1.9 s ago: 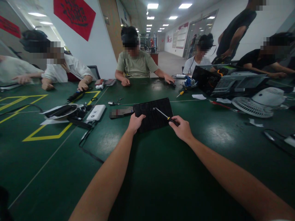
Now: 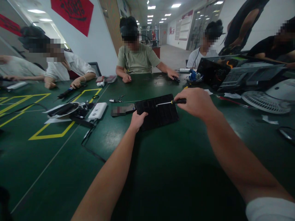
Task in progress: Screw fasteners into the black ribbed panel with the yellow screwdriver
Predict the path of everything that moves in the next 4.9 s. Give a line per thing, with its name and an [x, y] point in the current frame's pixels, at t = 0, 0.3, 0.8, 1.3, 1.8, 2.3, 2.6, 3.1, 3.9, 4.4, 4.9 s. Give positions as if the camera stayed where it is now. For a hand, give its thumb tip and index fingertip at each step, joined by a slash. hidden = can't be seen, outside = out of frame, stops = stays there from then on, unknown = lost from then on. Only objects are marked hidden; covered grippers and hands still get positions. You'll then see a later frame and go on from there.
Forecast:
yellow and black screwdriver: [172, 102] [170, 103] [171, 103] [172, 106] stops
right hand: [179, 103]/[174, 102] [177, 104]/[172, 103] [178, 103]/[174, 102] [177, 108]/[176, 107] [177, 110]/[174, 108] [176, 109]/[174, 107] stops

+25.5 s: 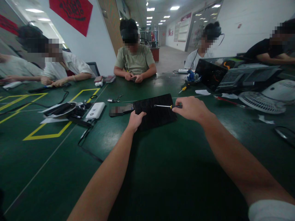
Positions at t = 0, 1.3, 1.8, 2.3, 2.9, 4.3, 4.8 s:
yellow and black screwdriver: [171, 107] [170, 106] [170, 107] [170, 107] [170, 106] [173, 104] [173, 99]
right hand: [174, 108]/[176, 108] [175, 109]/[177, 107] [175, 109]/[177, 107] [173, 108]/[176, 108] [175, 110]/[177, 107] [177, 108]/[180, 106] [176, 100]/[179, 101]

